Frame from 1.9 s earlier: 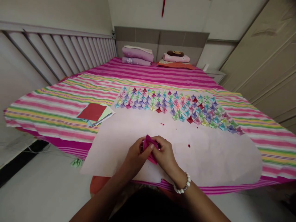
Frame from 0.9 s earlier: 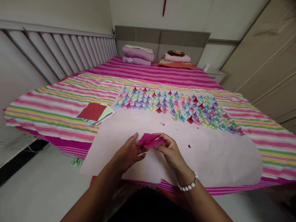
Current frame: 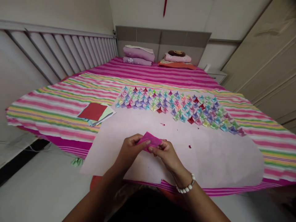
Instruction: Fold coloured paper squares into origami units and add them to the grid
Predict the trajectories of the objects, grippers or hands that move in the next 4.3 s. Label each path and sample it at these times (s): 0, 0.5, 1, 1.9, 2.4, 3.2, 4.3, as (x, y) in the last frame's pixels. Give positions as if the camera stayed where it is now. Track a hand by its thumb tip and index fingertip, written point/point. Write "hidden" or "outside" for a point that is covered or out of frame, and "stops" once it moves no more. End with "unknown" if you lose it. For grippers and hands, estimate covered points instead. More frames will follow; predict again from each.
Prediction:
left hand: (151, 142)/(150, 143) (145, 135)/(145, 133) (149, 146)/(146, 135) (146, 145)/(153, 145) (147, 150)/(155, 144) (146, 142)/(143, 139) (148, 142)/(149, 141)
right hand: (148, 149)/(150, 147) (148, 149)/(151, 149) (150, 145)/(150, 145) (151, 147)/(151, 150) (151, 145)/(151, 145) (152, 142)/(154, 144) (151, 142)/(154, 142)

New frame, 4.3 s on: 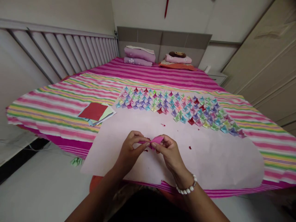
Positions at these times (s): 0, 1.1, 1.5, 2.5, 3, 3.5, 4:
magenta origami paper: (155, 141) (150, 139) (153, 146) (154, 150) (151, 143) (150, 139) (150, 142)
left hand: (149, 142)/(150, 142) (151, 143)/(152, 140) (151, 147)/(148, 144) (150, 151)/(148, 147) (149, 143)/(148, 140) (152, 142)/(152, 137) (148, 143)/(150, 138)
right hand: (152, 143)/(154, 142) (157, 138)/(155, 142) (154, 141)/(155, 145) (154, 143)/(156, 147) (152, 144)/(153, 145) (154, 142)/(150, 144) (155, 143)/(151, 141)

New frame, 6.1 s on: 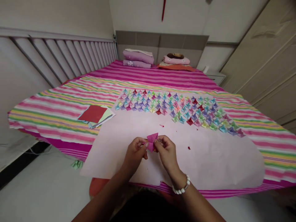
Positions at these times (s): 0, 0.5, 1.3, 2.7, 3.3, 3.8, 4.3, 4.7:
left hand: (150, 143)/(147, 145) (148, 144)/(143, 140) (150, 148)/(149, 139) (146, 144)/(152, 139) (151, 151)/(150, 139) (149, 150)/(154, 148) (148, 151)/(152, 149) (149, 148)/(148, 147)
right hand: (155, 141)/(155, 142) (153, 142)/(154, 142) (152, 142)/(151, 138) (151, 148)/(146, 140) (152, 145)/(151, 147) (150, 147)/(150, 147) (154, 142)/(153, 143) (152, 146)/(152, 142)

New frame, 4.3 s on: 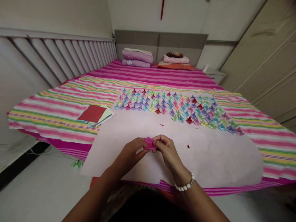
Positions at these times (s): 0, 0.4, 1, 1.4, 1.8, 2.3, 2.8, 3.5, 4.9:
left hand: (148, 150)/(151, 148) (148, 147)/(147, 146) (148, 145)/(144, 131) (148, 139)/(145, 144) (146, 139)/(146, 142) (143, 135)/(143, 145) (148, 142)/(148, 144) (149, 146)/(149, 148) (147, 146)/(148, 149)
right hand: (153, 141)/(152, 142) (151, 145)/(151, 141) (148, 146)/(151, 148) (144, 150)/(146, 152) (145, 147)/(147, 155) (144, 151)/(148, 156) (146, 147)/(149, 150) (151, 144)/(152, 137) (151, 148)/(148, 145)

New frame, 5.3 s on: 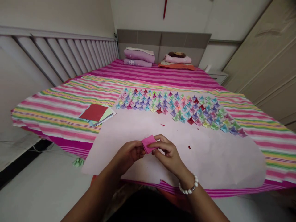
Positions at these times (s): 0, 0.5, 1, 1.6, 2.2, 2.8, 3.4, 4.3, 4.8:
magenta origami paper: (148, 144) (149, 142) (147, 144) (148, 139) (152, 139) (150, 139) (153, 145) (154, 143) (154, 139)
left hand: (144, 142)/(147, 146) (147, 142)/(146, 150) (143, 138)/(144, 148) (147, 142)/(146, 146) (148, 138)/(152, 141) (150, 140)/(150, 139) (151, 143)/(153, 143) (157, 142)/(154, 144) (154, 142)/(154, 138)
right hand: (152, 149)/(146, 147) (151, 146)/(151, 143) (150, 145)/(149, 150) (161, 140)/(154, 135) (156, 140)/(157, 139) (154, 139)/(154, 138) (158, 144)/(157, 141) (157, 144)/(159, 146) (160, 140)/(159, 142)

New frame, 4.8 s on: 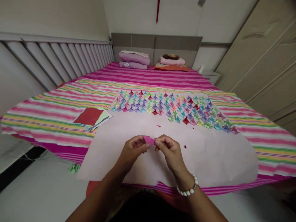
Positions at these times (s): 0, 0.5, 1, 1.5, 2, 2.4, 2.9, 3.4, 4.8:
magenta origami paper: (149, 141) (151, 147) (151, 146) (152, 146) (152, 141) (151, 144) (149, 144) (149, 148) (149, 146)
left hand: (149, 143)/(149, 140) (149, 148)/(149, 145) (148, 143)/(148, 143) (147, 145)/(150, 140) (149, 145)/(152, 144) (149, 143)/(147, 137) (149, 139)/(147, 144) stops
right hand: (155, 141)/(154, 143) (153, 143)/(153, 149) (150, 146)/(150, 145) (154, 144)/(152, 141) (154, 140)/(152, 139) (150, 144)/(151, 143) (146, 147)/(148, 153) (148, 148)/(151, 146) (150, 147)/(152, 144)

